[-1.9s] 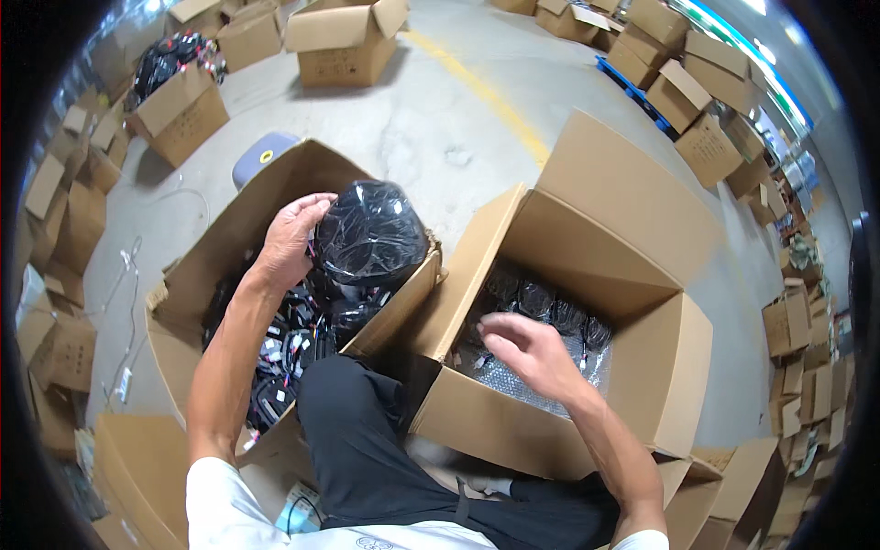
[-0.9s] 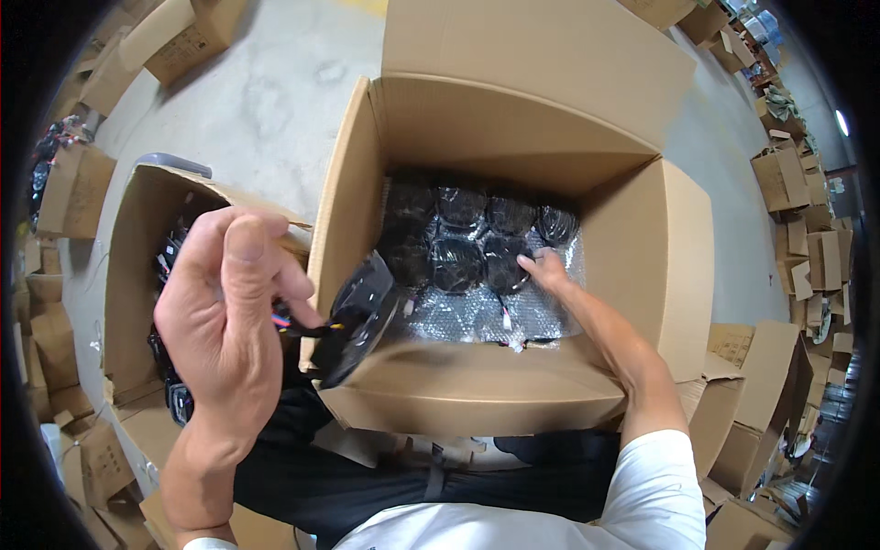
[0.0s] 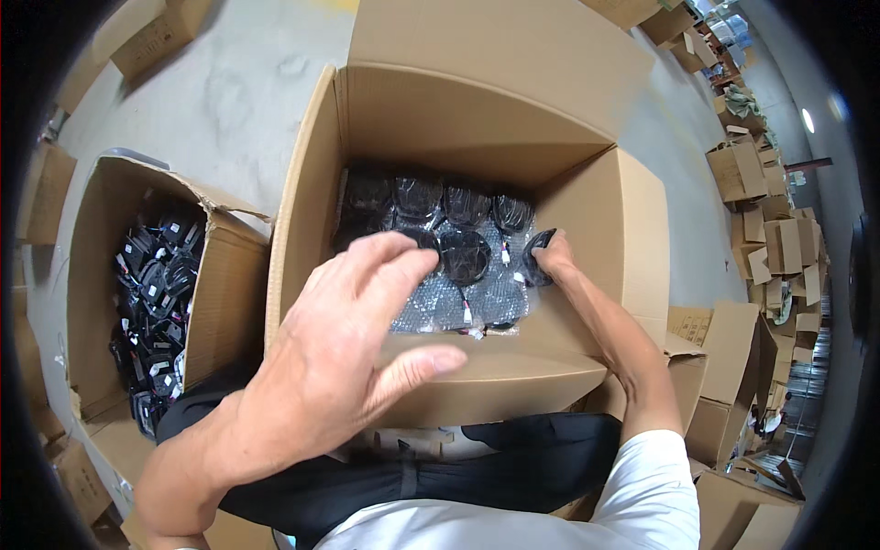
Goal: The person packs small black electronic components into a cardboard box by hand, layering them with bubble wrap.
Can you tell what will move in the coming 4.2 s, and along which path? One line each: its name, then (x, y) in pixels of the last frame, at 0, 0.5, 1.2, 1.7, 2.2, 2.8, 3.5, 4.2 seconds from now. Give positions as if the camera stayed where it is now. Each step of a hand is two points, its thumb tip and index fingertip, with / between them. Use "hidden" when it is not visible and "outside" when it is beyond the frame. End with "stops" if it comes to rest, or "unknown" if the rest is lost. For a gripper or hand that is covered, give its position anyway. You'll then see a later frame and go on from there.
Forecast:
black plastic-wrapped component: (543, 257) (494, 257) (506, 265) stops
black plastic-wrapped component: hidden hidden (188, 261) (78, 265) (270, 296) (379, 308) (330, 336) (330, 336)
black plastic-wrapped component: hidden hidden hidden hidden hidden (239, 310) (93, 229) (129, 72)
left hand: (452, 364)/(417, 253) (425, 389)/(397, 273) (202, 290)/(190, 250) (119, 267)/(84, 243) (206, 265)/(166, 175) (236, 333)/(224, 303) (76, 261)/(96, 209) (223, 262)/(229, 213)
right hand: (530, 248)/(540, 237) (498, 272)/(509, 250) (479, 352)/(479, 342) (133, 280)/(175, 226) (285, 242)/(311, 159) (376, 274)/(376, 277) (171, 240)/(210, 145) (509, 102)/(512, 44)

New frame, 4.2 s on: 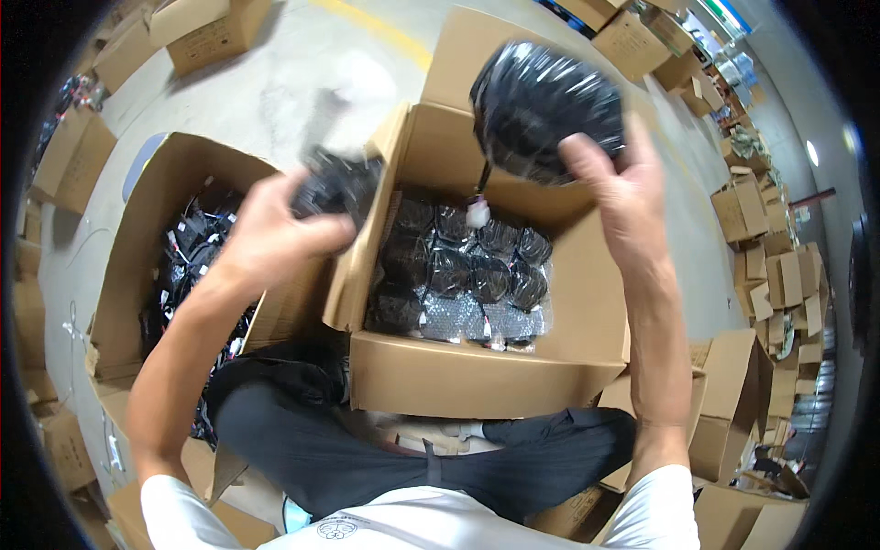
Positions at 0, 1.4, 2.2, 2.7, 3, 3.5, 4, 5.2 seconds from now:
black plastic-wrapped component: (547, 113) hidden (448, 316) stops
black plastic-wrapped component: (338, 190) (537, 314) (507, 319) (489, 321) stops
black plastic-wrapped component: hidden hidden hidden hidden (210, 332) (386, 317) (540, 320) hidden
left hand: (340, 225)/(344, 191) (497, 302)/(484, 286) (494, 350)/(491, 319) (219, 326)/(220, 303) (194, 337)/(197, 328) (315, 322)/(318, 332) (471, 363)/(462, 316) (252, 491)/(257, 487)
right hand: (567, 145)/(564, 109) (530, 313)/(534, 299) (509, 341)/(507, 331) (536, 314)/(542, 305) (503, 321)/(503, 304) (449, 318)/(400, 220) (538, 294)/(534, 296) (583, 366)/(587, 337)

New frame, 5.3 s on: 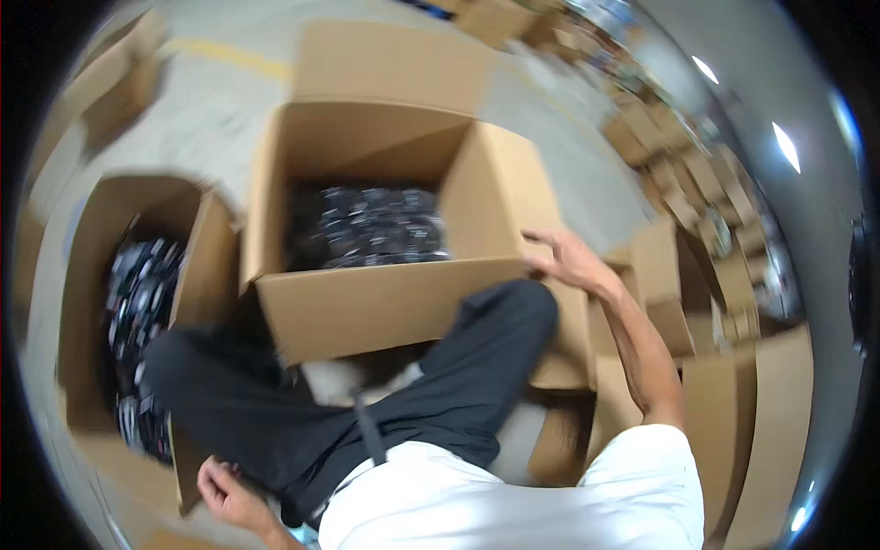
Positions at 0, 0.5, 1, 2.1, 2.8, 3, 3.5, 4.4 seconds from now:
bubble wrap sheet: hidden (586, 333) (582, 316) (432, 152) (367, 204) (338, 261) (321, 307) (428, 80)
left hand: (210, 462)/(212, 455) (186, 352)/(180, 354) (235, 312)/(224, 318) (201, 105)/(210, 98) (231, 189)/(226, 180) (184, 299)/(183, 277) (302, 278)/(302, 252) (289, 100)/(298, 93)
right hand: (538, 257)/(538, 235) (575, 331)/(583, 332) (598, 293)/(596, 308) (557, 232)/(568, 211) (392, 243)/(387, 230) (408, 287)/(402, 258) (410, 286)/(407, 267) (512, 146)/(513, 141)

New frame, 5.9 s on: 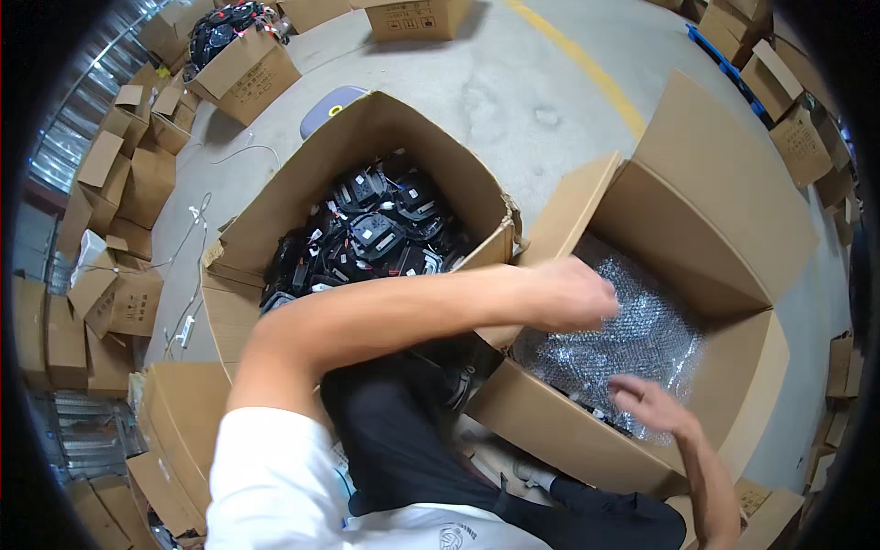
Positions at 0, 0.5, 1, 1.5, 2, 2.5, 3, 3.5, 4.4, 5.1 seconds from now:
black plastic-wrapped component: (375, 236) (397, 231) (384, 226) (361, 168) (710, 218) (589, 251) (607, 247) stops
black plastic-wrapped component: hidden hidden hidden (375, 213) (500, 250) (522, 273) (556, 332) (629, 278) (637, 275) (637, 275)
left hand: (587, 318)/(581, 305) (385, 232)/(361, 240) (382, 242)/(364, 237) (332, 198)/(333, 189) (486, 177)/(495, 186) (525, 228)/(502, 230) (572, 265)/(563, 258) (580, 340)/(584, 278) (385, 210)/(384, 183) (387, 224)/(369, 203)
right hand: (613, 406)/(614, 383) (565, 434)/(583, 407) (561, 430)/(583, 405) (556, 405)/(588, 348) (692, 268)/(699, 236) (601, 250)/(599, 264) (594, 354)/(566, 293) (648, 275)/(641, 286) (610, 415)/(606, 417) (609, 406)/(607, 413)

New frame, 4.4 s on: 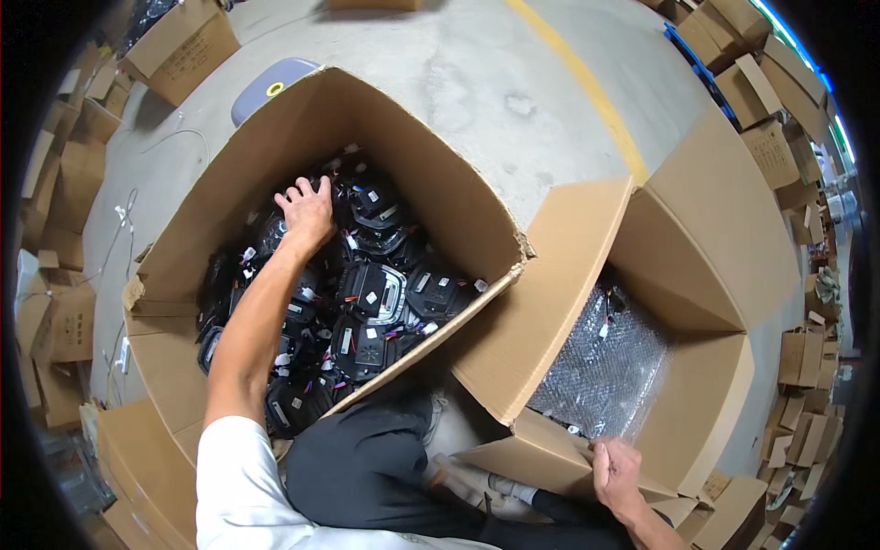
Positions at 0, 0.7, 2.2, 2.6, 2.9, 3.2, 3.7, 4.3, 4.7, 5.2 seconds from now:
black plastic-wrapped component: hidden hidden (662, 390) (630, 404) (653, 342) (650, 337) (659, 338) stops
black plastic-wrapped component: hidden hidden hidden hidden hidden hidden hidden (364, 199) (369, 207) (399, 216)
left hand: (323, 215)/(322, 180) (326, 232)/(303, 208) (652, 396)/(619, 376) (629, 433)/(632, 385) (627, 451)/(640, 397) (614, 460)/(634, 410) (366, 206)/(334, 180) (387, 195)/(347, 182) (391, 192)/(340, 201) (404, 155)/(429, 186)
right hand: (599, 446)/(594, 447) (599, 440)/(596, 445) (636, 314)/(646, 318) (631, 422)/(621, 369) (662, 339)/(654, 331) (655, 351)/(646, 351) (630, 421)/(638, 405) (614, 423)/(620, 410) (611, 425)/(615, 415) (602, 376)/(643, 286)

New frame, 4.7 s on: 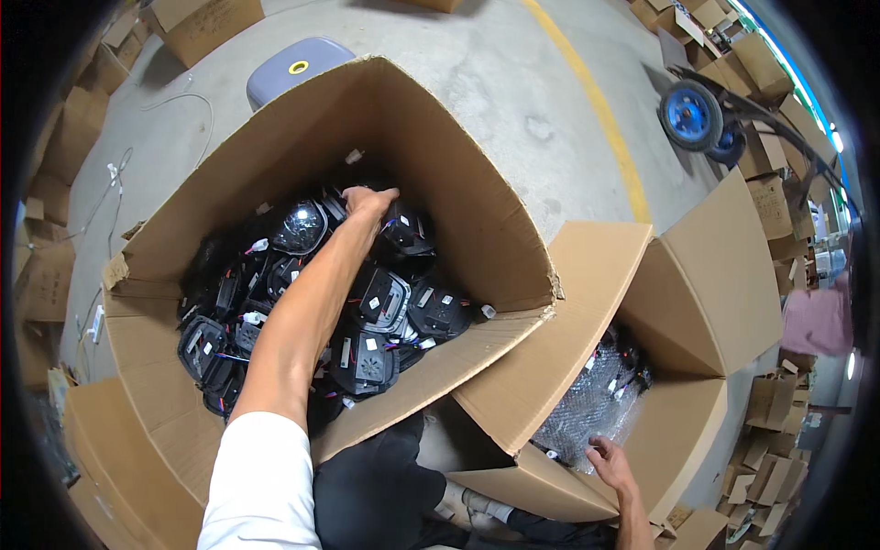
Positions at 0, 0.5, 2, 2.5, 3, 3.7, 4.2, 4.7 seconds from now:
black plastic-wrapped component: (371, 206) (439, 242) (541, 330) (558, 340) (579, 352) stops
black plastic-wrapped component: hidden hidden hidden (564, 403) (600, 382) (606, 370) stops
black plastic-wrapped component: hidden hidden (342, 208) (477, 374) (659, 373) (642, 419) (622, 472) (584, 386)
left hand: (396, 194)/(341, 195) (450, 172)/(464, 207) (331, 215)/(321, 221) (391, 365)/(481, 327) (681, 371)/(674, 337) (662, 377)/(654, 372) (656, 422)/(632, 415) (654, 423)/(636, 397)
right hand: (587, 451)/(591, 441) (605, 415)/(651, 333) (553, 322)/(549, 322) (625, 465)/(719, 366) (609, 352)/(595, 355) (624, 380)/(655, 343) (634, 487)/(619, 431) (600, 387)/(585, 381)

